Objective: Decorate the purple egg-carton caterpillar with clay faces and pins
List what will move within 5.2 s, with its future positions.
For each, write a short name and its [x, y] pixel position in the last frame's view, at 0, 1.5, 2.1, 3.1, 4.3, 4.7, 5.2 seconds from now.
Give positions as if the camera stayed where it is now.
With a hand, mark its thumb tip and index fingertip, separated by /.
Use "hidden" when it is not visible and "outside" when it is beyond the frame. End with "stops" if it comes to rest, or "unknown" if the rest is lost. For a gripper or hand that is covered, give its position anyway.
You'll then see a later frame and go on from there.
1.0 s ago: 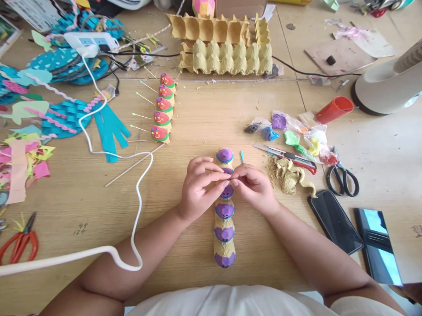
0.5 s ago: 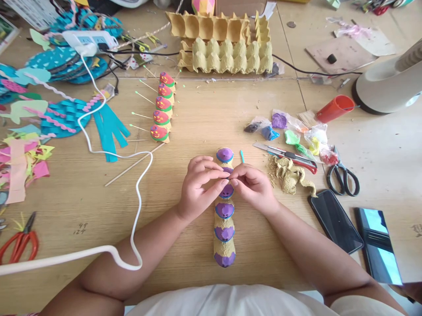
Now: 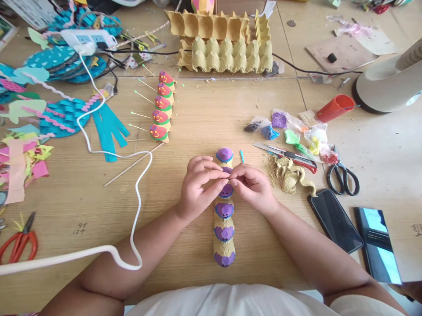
tiny black clay piece: [229, 178] [230, 177] [233, 176] [236, 175] [232, 160] stops
left hand: [225, 177]/[228, 177] [225, 178]/[230, 178] [225, 178]/[232, 177] [225, 177]/[231, 173] [223, 169]/[224, 148] [223, 170]/[226, 148] [225, 169]/[231, 156]
right hand: [229, 180]/[229, 183] [233, 177]/[232, 179] [232, 176]/[232, 178] [235, 174]/[235, 177] [234, 161]/[236, 152] stops

